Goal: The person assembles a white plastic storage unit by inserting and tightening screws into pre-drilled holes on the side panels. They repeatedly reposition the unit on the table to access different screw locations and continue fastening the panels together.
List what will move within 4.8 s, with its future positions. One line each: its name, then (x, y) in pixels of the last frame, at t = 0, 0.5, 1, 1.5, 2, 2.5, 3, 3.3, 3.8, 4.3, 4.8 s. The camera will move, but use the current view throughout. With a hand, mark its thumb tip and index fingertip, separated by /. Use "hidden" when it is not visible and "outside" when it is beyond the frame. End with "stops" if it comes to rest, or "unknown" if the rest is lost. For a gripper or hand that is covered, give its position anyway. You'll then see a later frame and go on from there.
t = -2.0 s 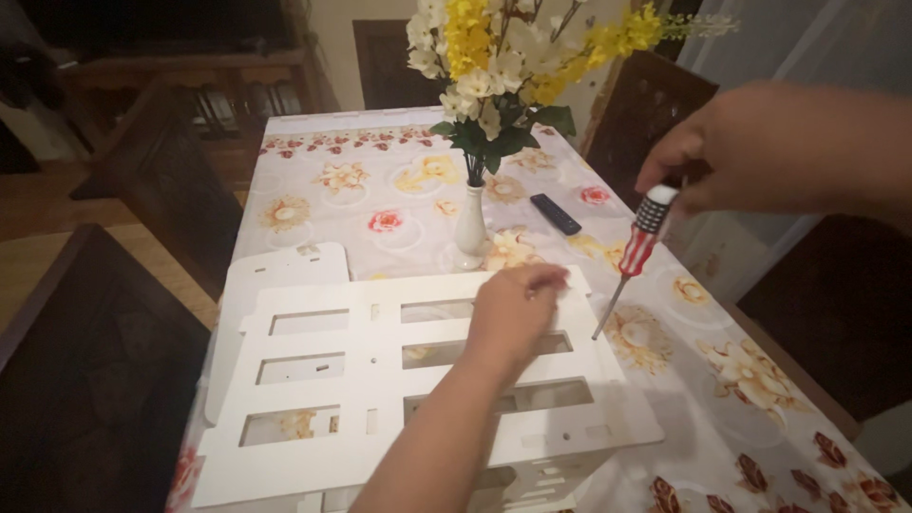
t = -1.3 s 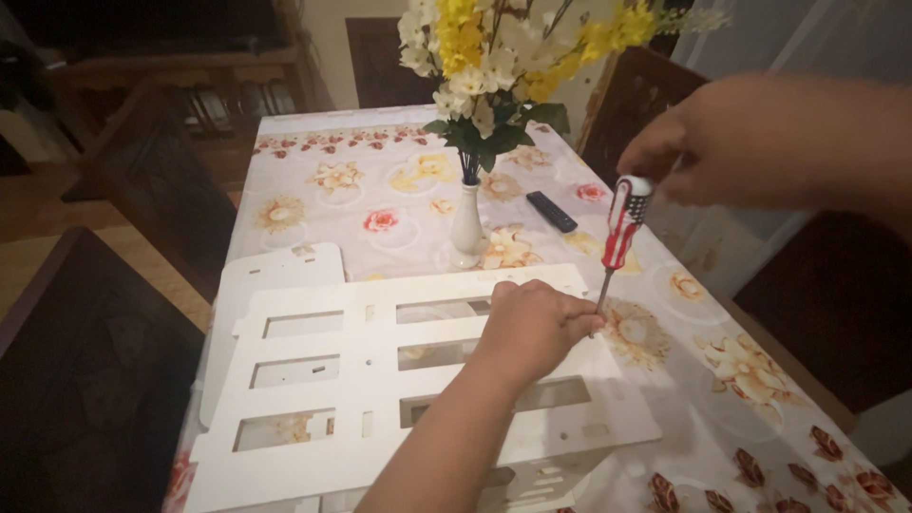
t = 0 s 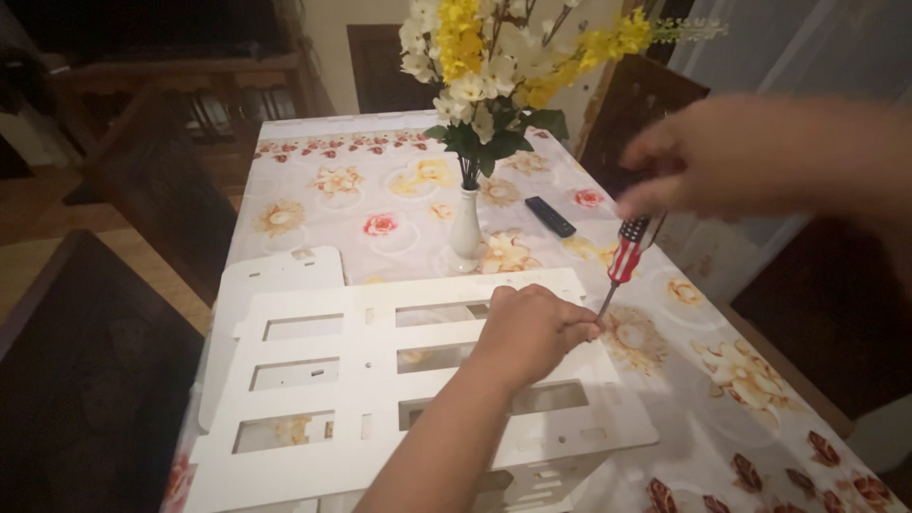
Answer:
white slotted plastic storage unit: (423, 393) (423, 393) (423, 393) (423, 393) (423, 393) (423, 393) (423, 393) (438, 419) (433, 421) (431, 442) (450, 417)
screwdriver with stars-and-stripes handle: (623, 262) (624, 265) (622, 263) (623, 268) (713, 334) (659, 449) (628, 461) (644, 493) stops
left hand: (594, 332)/(596, 332) (596, 334)/(595, 332) (595, 333)/(592, 331) (592, 332)/(591, 332) (430, 342)/(432, 315) (342, 506)/(317, 499) outside/(383, 474) (417, 501)/(394, 449) (394, 457)/(381, 447) (386, 424)/(375, 430) (385, 414)/(377, 433)
right hand: (625, 213)/(647, 164) (618, 191)/(718, 221) (634, 210)/(669, 210) (619, 260)/(628, 222) (726, 342)/(757, 355) (651, 455)/(653, 466) (596, 461)/(617, 417) (545, 480)/(550, 417) (533, 450)/(536, 403) (545, 402)/(549, 351) (548, 371)/(561, 343)

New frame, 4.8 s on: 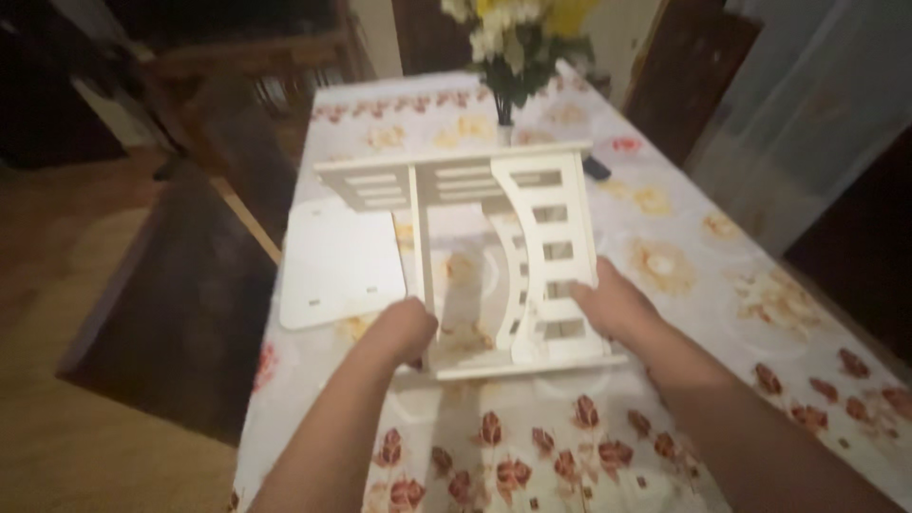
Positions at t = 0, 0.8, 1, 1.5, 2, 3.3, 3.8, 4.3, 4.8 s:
white slotted plastic storage unit: (477, 261) (462, 253) (459, 252) (462, 267) (460, 266) (514, 284) (507, 272) (515, 272) (515, 272)
screwdriver with stars-and-stripes handle: (656, 388) (656, 388) (656, 388) (656, 388) (656, 388) (656, 388) (656, 388) (613, 335) (554, 261)
left hand: (428, 326)/(421, 343) (430, 293)/(420, 310) (423, 290)/(417, 309) (403, 282)/(402, 294) (339, 328)/(352, 331) (376, 235)/(353, 272) (401, 232)/(331, 224) (423, 234)/(402, 211) (443, 240)/(454, 236)
right hand: (571, 287)/(585, 266) (560, 263)/(585, 246) (560, 260)/(585, 248) (576, 253)/(581, 276) (582, 311)/(583, 302) (624, 201)/(653, 231) (674, 213)/(657, 241) (785, 174)/(770, 186) unknown

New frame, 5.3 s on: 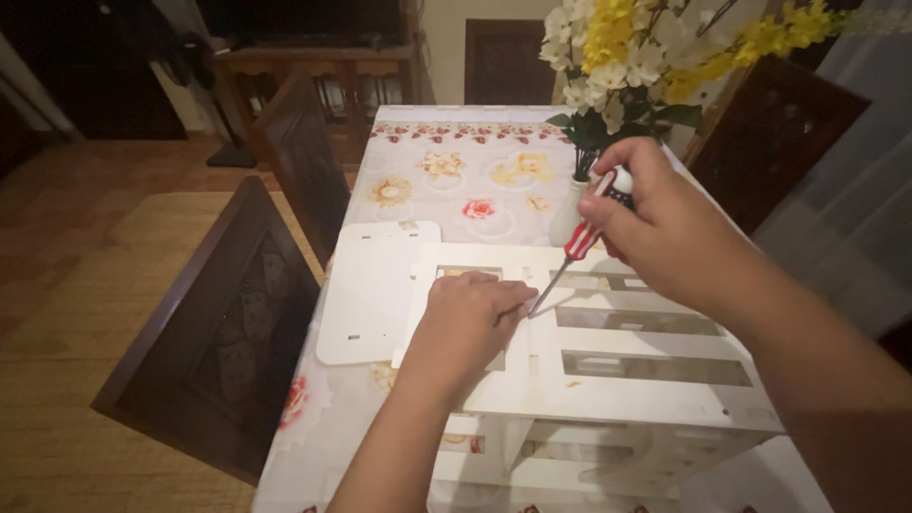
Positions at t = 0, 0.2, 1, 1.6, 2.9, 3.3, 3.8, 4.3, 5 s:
screwdriver with stars-and-stripes handle: (581, 239) (575, 241) (551, 235) (532, 241) (556, 240) (556, 239) (548, 242) (554, 243) (559, 249)
right hand: (585, 205)/(597, 183) (576, 209)/(587, 184) (533, 161)/(577, 160) (551, 216)/(527, 207) (536, 195)/(580, 212) (581, 212)/(537, 220) (598, 203)/(558, 198) (574, 196)/(545, 203) (562, 194)/(551, 188)

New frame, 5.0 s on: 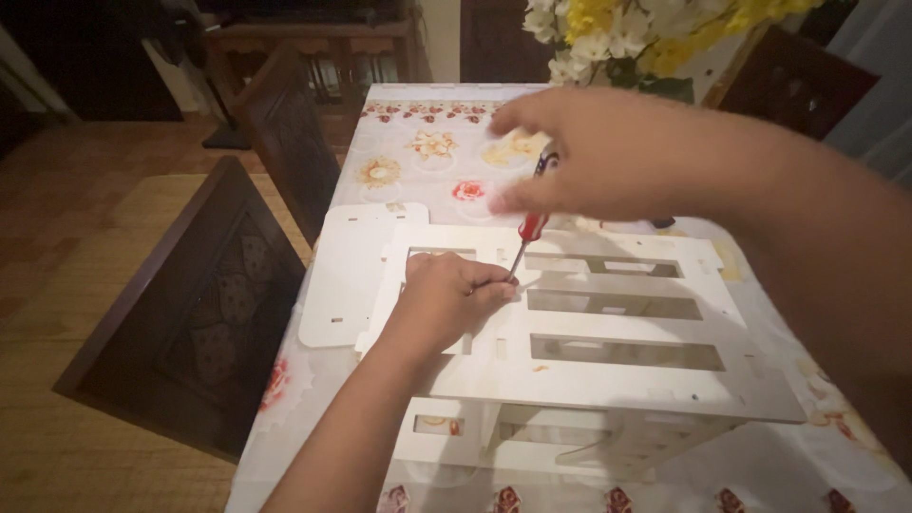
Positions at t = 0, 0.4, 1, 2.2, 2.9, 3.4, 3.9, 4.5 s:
screwdriver with stars-and-stripes handle: (533, 224) (524, 215) (522, 213) (523, 209) (533, 211) (534, 216) (535, 218) (513, 216)
right hand: (543, 166)/(535, 159) (534, 175)/(525, 185) (516, 163)/(573, 153) (549, 183)/(510, 165) (538, 204)/(508, 168) (571, 183)/(526, 184) (557, 195)/(540, 143) (508, 214)/(494, 171)

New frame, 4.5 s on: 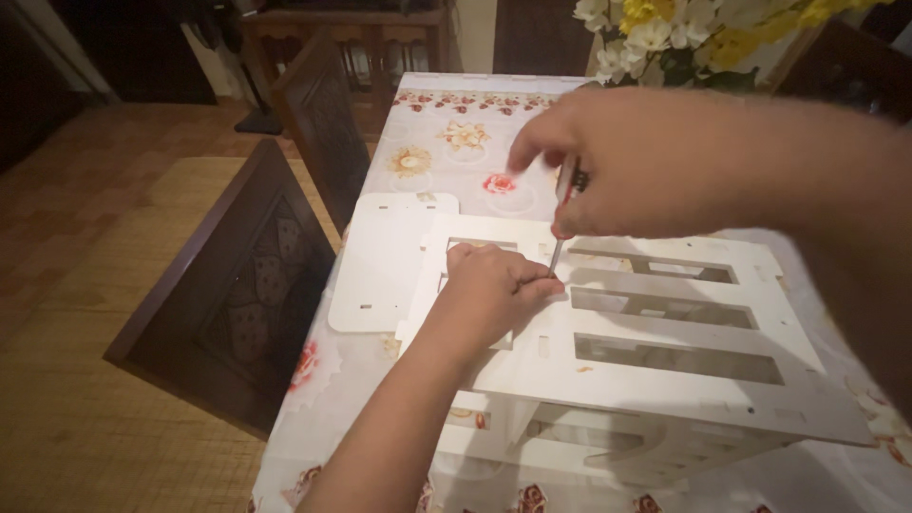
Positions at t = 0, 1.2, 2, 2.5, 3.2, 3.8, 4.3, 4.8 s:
screwdriver with stars-and-stripes handle: (564, 214) (581, 211) (584, 222) (587, 231) (586, 226) (580, 231) (575, 219) (583, 218)
right hand: (561, 212)/(546, 166) (620, 168)/(569, 173) (639, 196)/(567, 182) (646, 205)/(591, 167) (600, 189)/(597, 158) (564, 210)/(562, 150) (622, 195)/(533, 169) (614, 190)/(633, 167)

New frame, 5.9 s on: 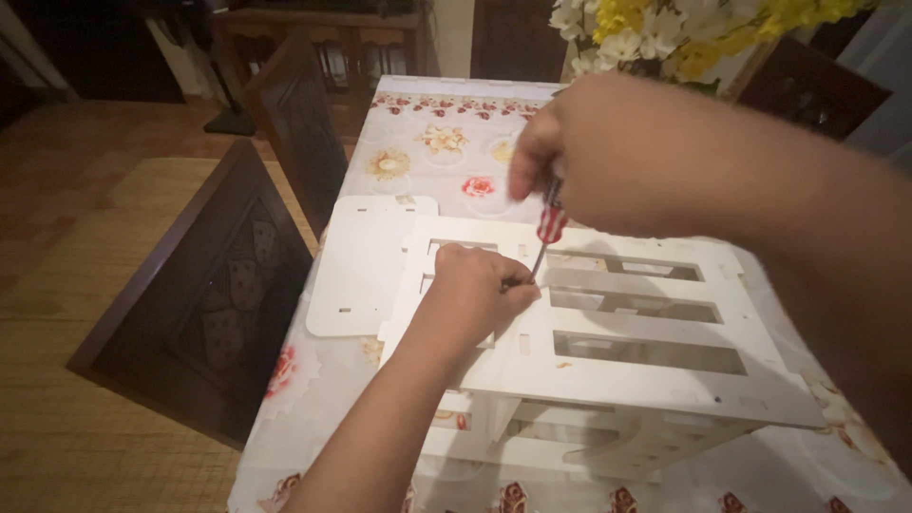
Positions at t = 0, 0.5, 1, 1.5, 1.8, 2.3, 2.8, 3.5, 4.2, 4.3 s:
screwdriver with stars-and-stripes handle: (551, 221) (573, 232) (573, 236) (552, 270) (446, 387) outside outside (609, 365) (810, 325) (821, 318)
left hand: (535, 291)/(527, 284) (533, 290)/(529, 285) (537, 291)/(523, 291) (505, 266)/(475, 274) (329, 314)/(319, 318) outside outside (538, 394)/(544, 349) (732, 390)/(730, 371) (739, 388)/(736, 369)
right hand: (575, 190)/(531, 194) (580, 221)/(582, 186) (617, 196)/(620, 185) (519, 290)/(552, 300) (414, 406)/(451, 400) outside outside (629, 389)/(631, 347) (877, 218)/(832, 245) (896, 211)/(852, 236)

